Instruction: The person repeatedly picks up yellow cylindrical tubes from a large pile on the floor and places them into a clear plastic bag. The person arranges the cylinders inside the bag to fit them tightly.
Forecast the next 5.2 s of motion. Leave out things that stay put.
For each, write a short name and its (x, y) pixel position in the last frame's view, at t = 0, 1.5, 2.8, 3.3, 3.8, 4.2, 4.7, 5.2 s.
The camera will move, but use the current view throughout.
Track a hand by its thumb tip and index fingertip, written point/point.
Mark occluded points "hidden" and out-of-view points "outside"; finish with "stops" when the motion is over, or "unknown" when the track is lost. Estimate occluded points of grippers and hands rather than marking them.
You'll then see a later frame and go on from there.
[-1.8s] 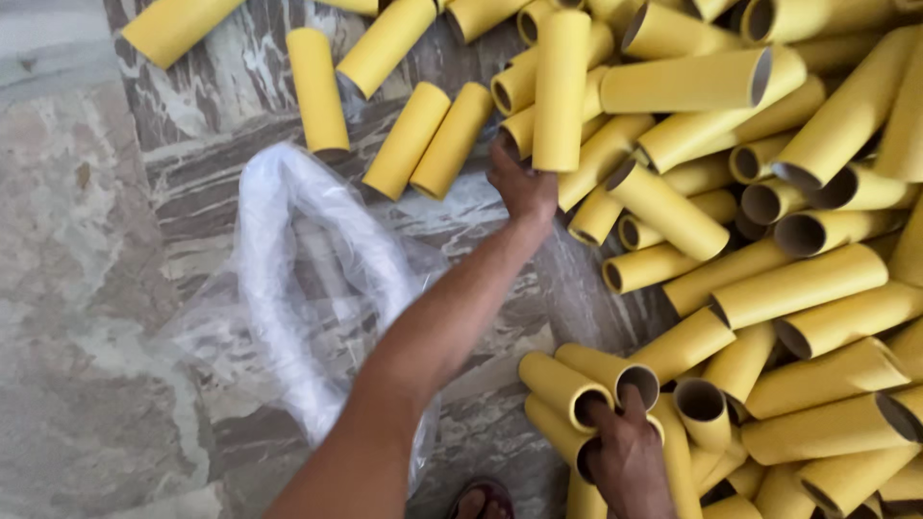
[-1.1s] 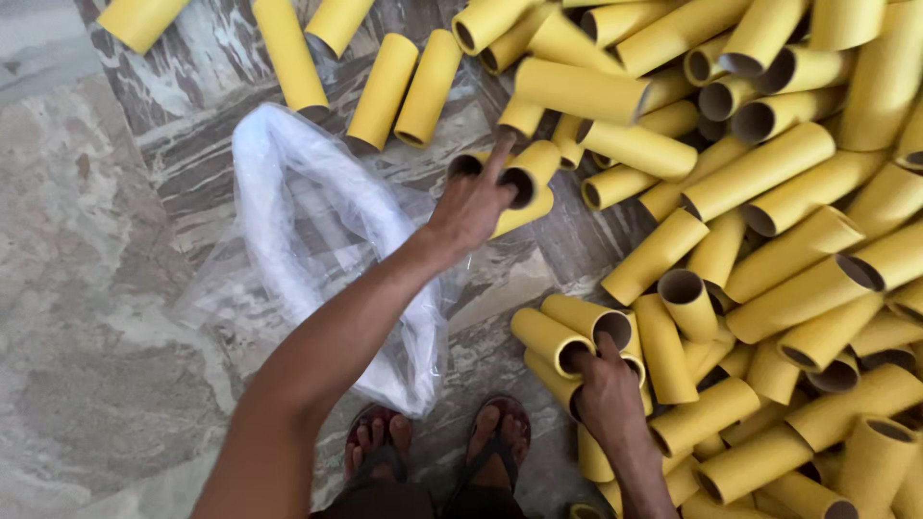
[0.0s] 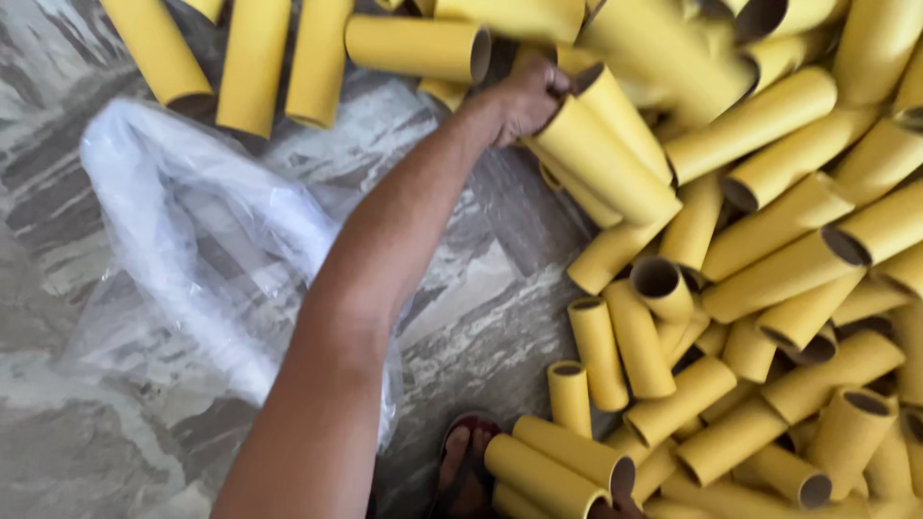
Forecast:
clear plastic bag: (224, 267) (271, 296) (72, 469) (72, 469) (157, 381) (176, 364) stops
bunch of yellow tubes: (606, 151) (258, 296) (223, 356) (180, 359) (137, 356) (103, 353) (67, 375) (192, 329)
bunch of yellow tubes: (560, 473) (489, 362) (489, 362) (489, 362) (489, 362) (472, 360) (487, 335) (307, 335)
left hand: (581, 119)/(586, 102) (227, 299)/(179, 298) (200, 430)/(194, 364) (274, 404)/(273, 341) (214, 393)/(234, 353) (225, 392)/(153, 330) (54, 368)/outside (195, 347)/(160, 307)
right hand: (630, 497)/(624, 478) (286, 351)/(285, 338) (292, 370)/(247, 317) (313, 350)/(293, 305) (366, 293)/(324, 259) (442, 383)/(440, 319) (465, 353)/(474, 308) (303, 419)/(289, 399)

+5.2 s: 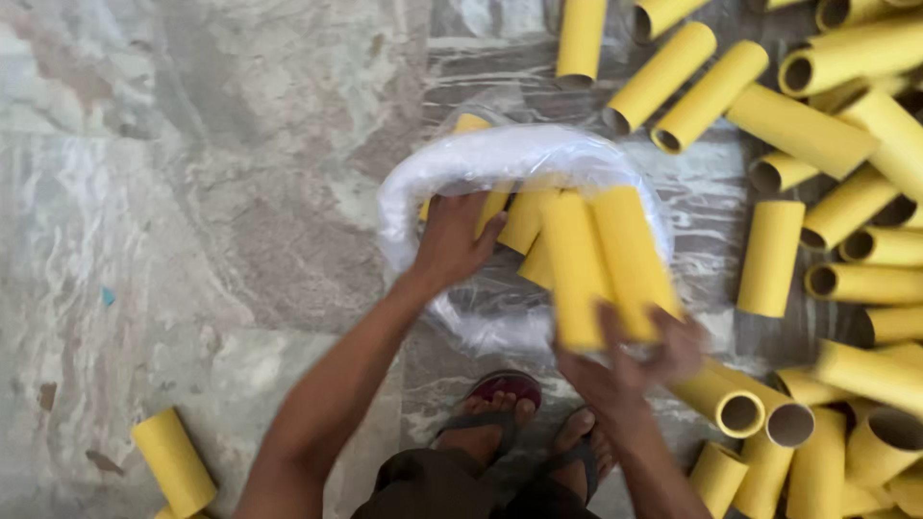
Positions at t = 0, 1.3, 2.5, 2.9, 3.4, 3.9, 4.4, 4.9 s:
clear plastic bag: (522, 234) (556, 230) (576, 228) (571, 237) (597, 265) (606, 315) (595, 305) (600, 323)
bunch of yellow tubes: (498, 209) (505, 200) (488, 184) (501, 188) (528, 194) (532, 253) (531, 255) (539, 294)
bunch of yellow tubes: (609, 267) (593, 255) (596, 237) (605, 254) (630, 262) (641, 317) (629, 322) (658, 351)
left hand: (509, 222)/(503, 180) (586, 314)/(607, 293) (509, 259)/(510, 192) (485, 240)/(499, 191) (481, 241)/(468, 193) (482, 275)/(474, 222) (513, 242)/(496, 216) (442, 270)/(444, 261)
right hand: (561, 321)/(601, 299) (703, 298)/(725, 265) (550, 280)/(591, 233) (507, 227)/(525, 176) (507, 232)/(533, 182) (497, 287)/(511, 237) (683, 374)/(717, 376) (776, 376)/(785, 372)

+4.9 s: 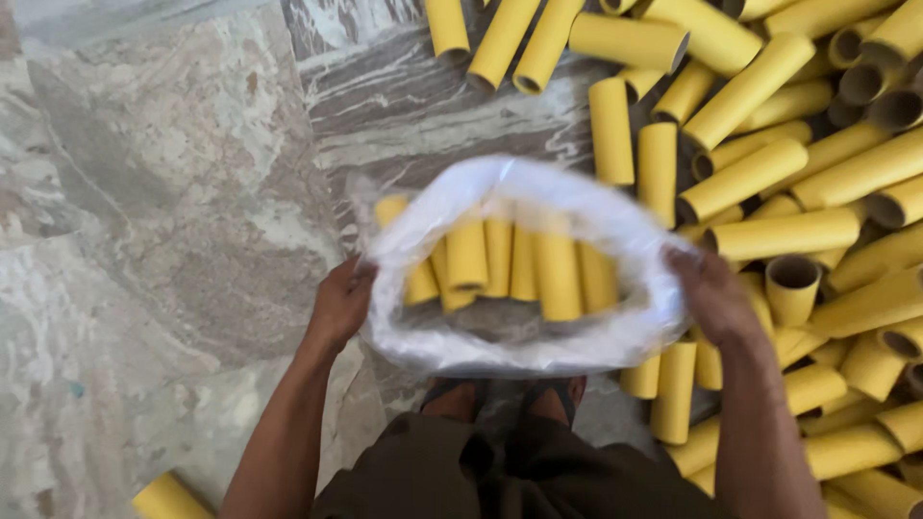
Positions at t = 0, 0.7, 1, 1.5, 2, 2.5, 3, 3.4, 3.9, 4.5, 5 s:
clear plastic bag: (522, 268) (540, 268) (539, 266) (541, 263) (552, 276) (533, 242) (519, 253) stops
bunch of yellow tubes: (454, 257) (444, 250) (443, 262) (448, 265) (441, 256) (431, 231) (445, 260) (438, 260) (411, 271) (344, 283) (344, 283)
bunch of yellow tubes: (562, 267) (549, 255) (540, 253) (522, 232) (522, 232) (522, 232) (522, 232) (522, 232) (515, 244) (491, 244) (492, 233)
left hand: (364, 267)/(366, 259) (390, 305)/(395, 294) (412, 294)/(388, 275) (344, 232)/(338, 191) (351, 257)/(349, 260) (382, 284)/(382, 265) (416, 284)/(420, 263) (441, 329)/(437, 306) (464, 313)/(462, 250) (508, 307)/(506, 254) (488, 300)/(484, 245)
right hand: (671, 256)/(682, 252) (712, 224)/(691, 222) (583, 262)/(569, 242) (419, 307)/(403, 272) (415, 303)/(402, 255) (418, 283)/(413, 234) (489, 318)/(452, 260) (454, 298)/(434, 236) (514, 308)/(490, 262) (507, 254)/(526, 213) (503, 220)/(521, 182)

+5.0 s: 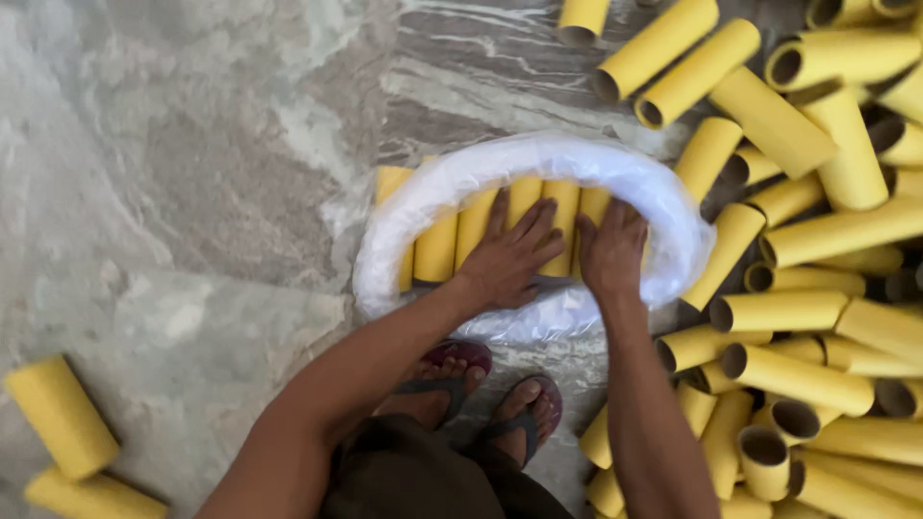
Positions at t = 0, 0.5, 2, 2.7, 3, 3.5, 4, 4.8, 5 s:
clear plastic bag: (531, 236) (501, 241) (529, 232) (548, 239) (536, 225) (515, 273) (495, 265) (511, 287) (511, 287)
bunch of yellow tubes: (454, 228) (454, 228) (447, 219) (457, 236) (444, 220) (430, 258) (417, 234) (417, 241) (412, 240)
bunch of yellow tubes: (580, 228) (571, 222) (589, 220) (583, 215) (596, 204) (566, 266) (546, 243) (555, 259) (547, 260)
left hand: (532, 289)/(554, 234) (573, 288)/(618, 259) (491, 281)/(510, 217) (432, 278)/(377, 233) (386, 242)/(378, 252) (342, 238)/(350, 247) (324, 249)/(326, 249) (412, 288)/(438, 243) (381, 293)/(420, 257)
right hand: (579, 215)/(618, 184) (632, 266)/(672, 246) (521, 231)/(562, 176) (604, 230)/(640, 208) (679, 208)/(682, 220) (682, 238)/(666, 231) (631, 256)/(612, 251) (497, 280)/(521, 227) (500, 295)/(515, 236)

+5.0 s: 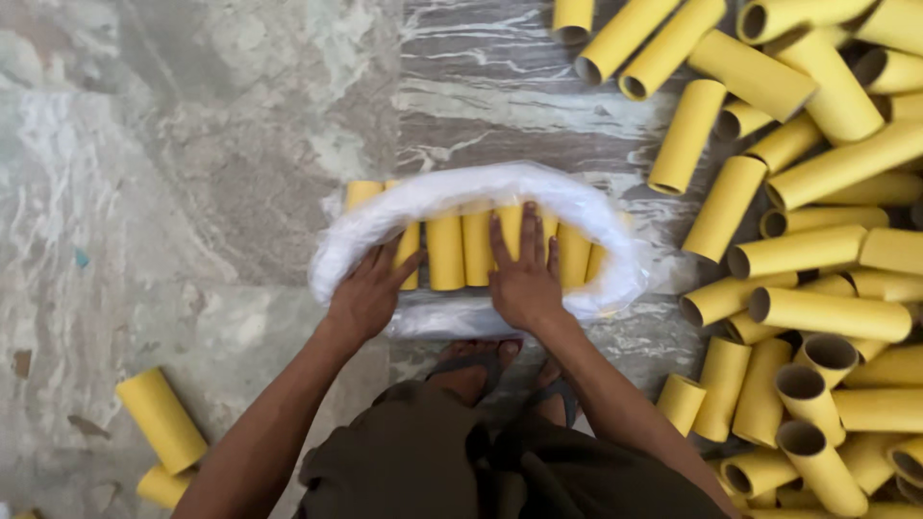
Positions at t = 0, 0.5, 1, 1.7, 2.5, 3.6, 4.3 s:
clear plastic bag: (479, 249) (479, 249) (489, 248) (487, 249) (516, 275) stops
bunch of yellow tubes: (421, 242) (416, 262) (418, 243) (398, 219) (416, 227) stops
bunch of yellow tubes: (545, 248) (553, 267) (554, 245) (543, 235) (561, 248) stops
bunch of yellow tubes: hidden hidden hidden hidden (646, 37) outside (699, 131)
bunch of yellow tubes: hidden hidden hidden hidden hidden (888, 181) (888, 124)
left hand: (388, 283)/(419, 247) (457, 299)/(464, 246) (321, 264)/(334, 256) (284, 269)/(292, 244) (361, 262)/(362, 215) (657, 39)/(685, 11) (683, 109)/(689, 107)
right hand: (493, 276)/(501, 220) (479, 276)/(494, 234) (661, 274)/(638, 269) (673, 268)/(684, 234) (675, 338)/(737, 300) (899, 209)/outside (894, 156)/(882, 149)

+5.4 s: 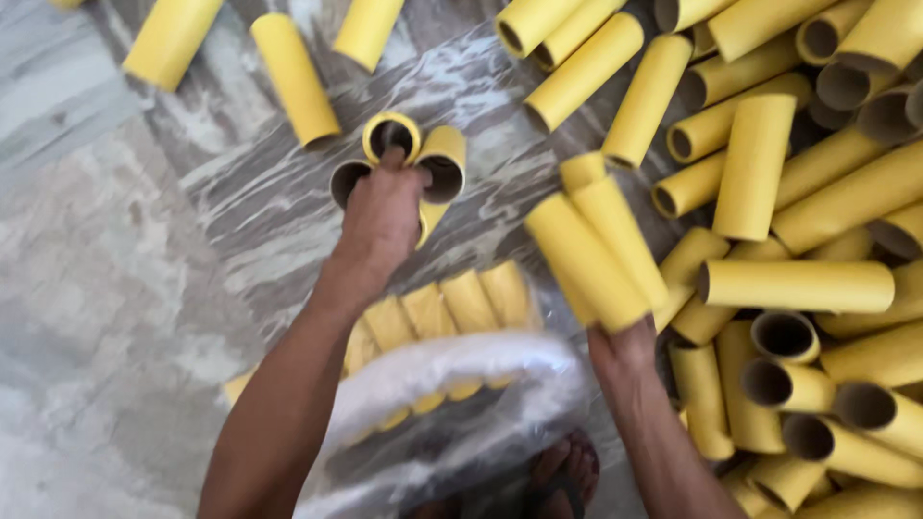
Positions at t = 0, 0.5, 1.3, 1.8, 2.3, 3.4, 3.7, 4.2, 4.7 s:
clear plastic bag: (425, 396) (425, 396) (425, 396) (425, 396) (404, 318) (383, 363) (398, 370) (399, 332) (386, 344)
bunch of yellow tubes: (401, 173) (310, 450) (310, 415) (323, 436) (335, 411) (351, 394) (336, 418) (345, 426) (324, 427)
bunch of yellow tubes: (598, 248) (679, 224) (483, 293) (462, 306) (462, 306) (462, 306) (462, 306) (456, 320) (420, 351)
left hand: (402, 205)/(421, 191) (303, 456)/(310, 426) (364, 436)/(332, 420) outside/(315, 508) (235, 388)/(220, 375) (247, 516)/(222, 504) (298, 512)/(232, 508) (496, 431)/(505, 369) (384, 454)/(404, 416)
right hand: (616, 290)/(618, 275) (683, 328)/(679, 306) (478, 394)/(476, 383) (435, 517)/(426, 497) (335, 484)/(294, 469) (267, 461)/(239, 447) (355, 507)/(335, 484) (508, 324)/(508, 292) (519, 345)/(530, 349)

